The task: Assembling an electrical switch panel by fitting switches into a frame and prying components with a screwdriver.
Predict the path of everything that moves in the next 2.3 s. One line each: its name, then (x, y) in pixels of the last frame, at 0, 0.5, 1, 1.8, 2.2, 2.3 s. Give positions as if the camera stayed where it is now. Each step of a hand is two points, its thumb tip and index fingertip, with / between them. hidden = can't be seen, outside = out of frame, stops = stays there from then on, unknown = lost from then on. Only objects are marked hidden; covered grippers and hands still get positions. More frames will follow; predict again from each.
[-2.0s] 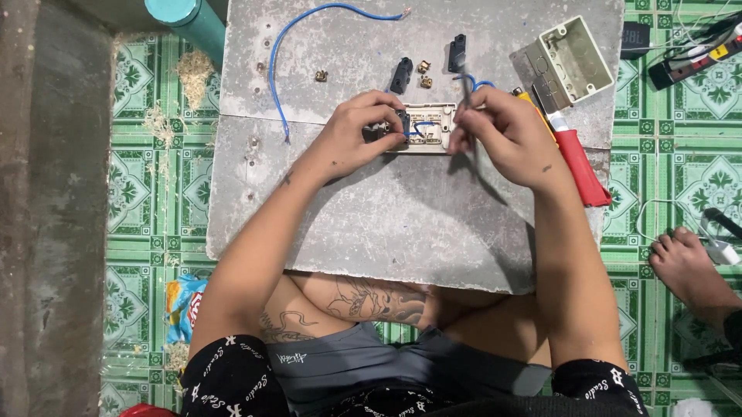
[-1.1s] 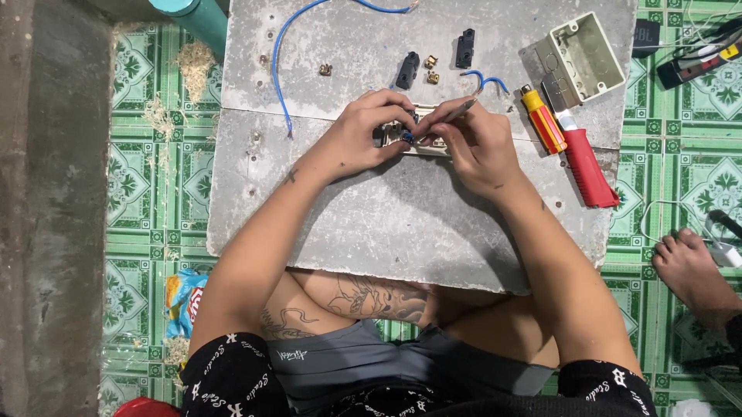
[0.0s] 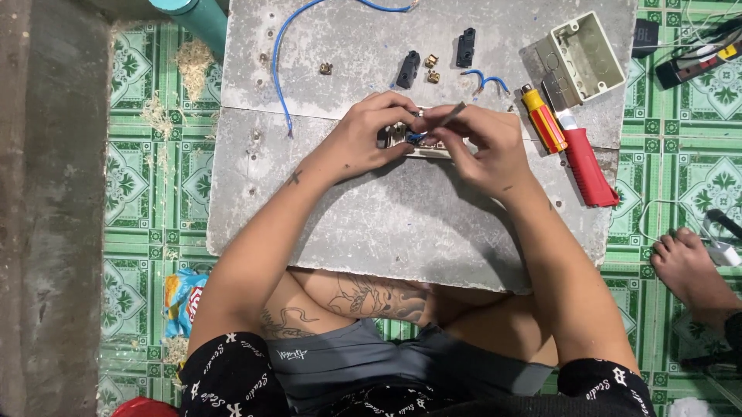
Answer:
metal screwdriver shaft: (442, 122) (460, 124) (503, 97) (469, 105) stops
black switch module with short blue wire: (397, 134) (397, 134) (411, 123) (417, 125) stops
left hand: (412, 148)/(416, 131) (417, 146)/(417, 127) (405, 132)/(410, 116) (407, 121)/(414, 115) (416, 137)/(413, 116) (420, 138)/(412, 117)
right hand: (434, 123)/(429, 116) (442, 124)/(457, 119) (495, 87)/(493, 78) (434, 123)/(436, 115) (432, 123)/(432, 124) (433, 123)/(434, 126)

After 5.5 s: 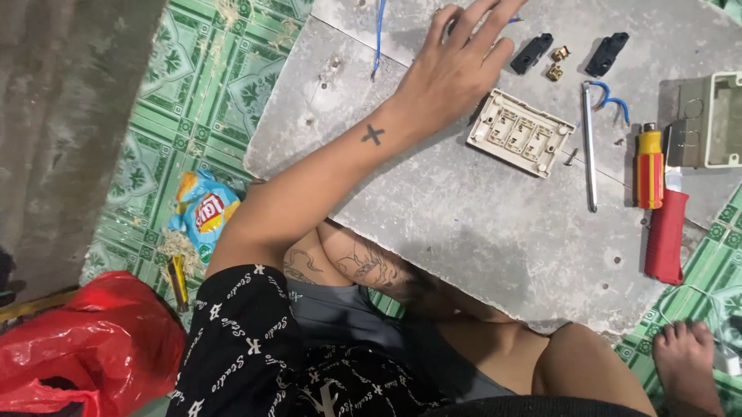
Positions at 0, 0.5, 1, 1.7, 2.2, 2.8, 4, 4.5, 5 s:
white switch panel frame: (519, 134) (519, 134) (560, 133) (558, 138) (553, 134) (552, 131) (547, 132) (554, 139) (553, 152)
left hand: (494, 54)/(496, 54) (543, 95)/(542, 92) (547, 111)/(549, 116) (546, 125)/(545, 132) (515, 152)/(537, 118) (515, 161)/(538, 116) (515, 163)/(539, 114) (513, 161)/(535, 126) (506, 163)/(534, 143)
right hand: (695, 331)/(690, 337) outside (607, 131)/(619, 107) (559, 132)/(560, 134) (564, 142)/(572, 142) (544, 148)/(549, 148) (544, 148)/(540, 146) (653, 119)/(646, 110) (615, 141)/(613, 132)

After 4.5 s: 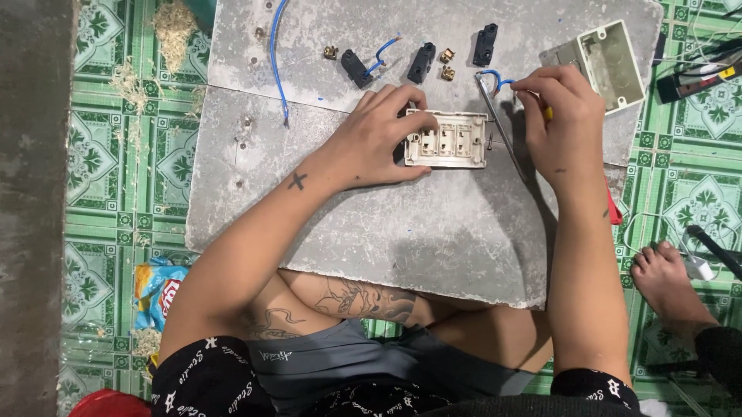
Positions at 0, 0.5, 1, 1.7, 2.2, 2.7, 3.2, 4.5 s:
left hand: (423, 166)/(429, 131) (419, 169)/(434, 145) (421, 166)/(433, 149) (423, 166)/(430, 153) (420, 166)/(434, 147) (422, 168)/(431, 156) (425, 169)/(435, 156) (424, 166)/(445, 124)
right hand: (524, 96)/(514, 90) (504, 121)/(499, 113) (497, 116)/(500, 111) (497, 116)/(500, 111) (502, 119)/(501, 116) (504, 119)/(502, 114) (507, 117)/(511, 116) (498, 115)/(495, 115)

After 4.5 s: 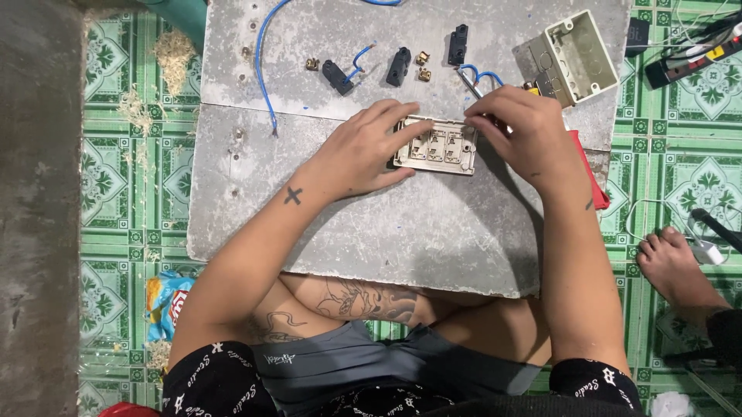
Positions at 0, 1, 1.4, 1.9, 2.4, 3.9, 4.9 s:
white switch panel frame: (436, 145) (443, 138) (461, 141) (457, 143) (456, 139) (454, 119) (462, 83)
small metal piece: hidden (455, 139) (462, 156) (461, 159) (456, 153) hidden (480, 92)
left hand: (410, 170)/(426, 128) (433, 157)/(450, 81) (444, 169)/(476, 81) (439, 172)/(474, 80) (441, 168)/(471, 77) (453, 156)/(467, 74) (450, 131)/(449, 69)
right hand: (475, 116)/(472, 116) (457, 136)/(467, 140) (462, 156)/(474, 158) (462, 159)/(475, 161) (463, 159)/(471, 156) (499, 115)/(494, 109) (496, 91)/(486, 84)

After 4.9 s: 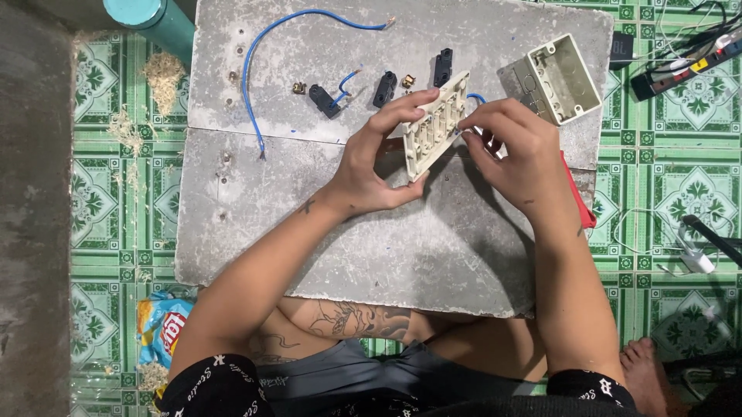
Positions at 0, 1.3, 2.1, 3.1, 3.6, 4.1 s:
white switch panel frame: (437, 125) (457, 124) (403, 93) (409, 100) (432, 119) (436, 121)
small metal piece: (457, 130) hidden hidden (462, 119) (446, 138) (435, 152)
left hand: (429, 168)/(422, 115) (422, 155)/(457, 158) (392, 145)/(369, 65) (396, 151)/(370, 70) (422, 170)/(407, 98) (430, 178)/(413, 106)
right hand: (473, 128)/(462, 123) (481, 126)/(479, 120) (430, 132)/(427, 116) (476, 126)/(474, 117) (457, 147)/(458, 140) (440, 151)/(442, 143)

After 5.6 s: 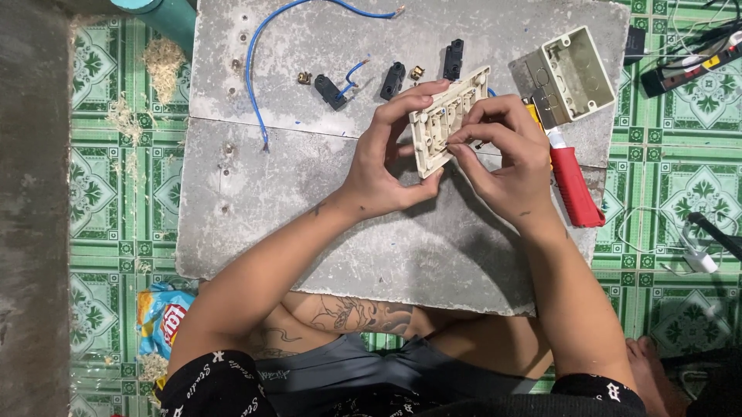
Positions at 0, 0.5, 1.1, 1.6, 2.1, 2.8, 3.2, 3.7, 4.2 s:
left hand: (442, 168)/(429, 102) (444, 167)/(432, 105) (445, 167)/(434, 103) (445, 165)/(437, 103) (442, 164)/(434, 100) (442, 163)/(422, 91) (436, 175)/(420, 91) (445, 168)/(428, 96) (446, 170)/(431, 103)

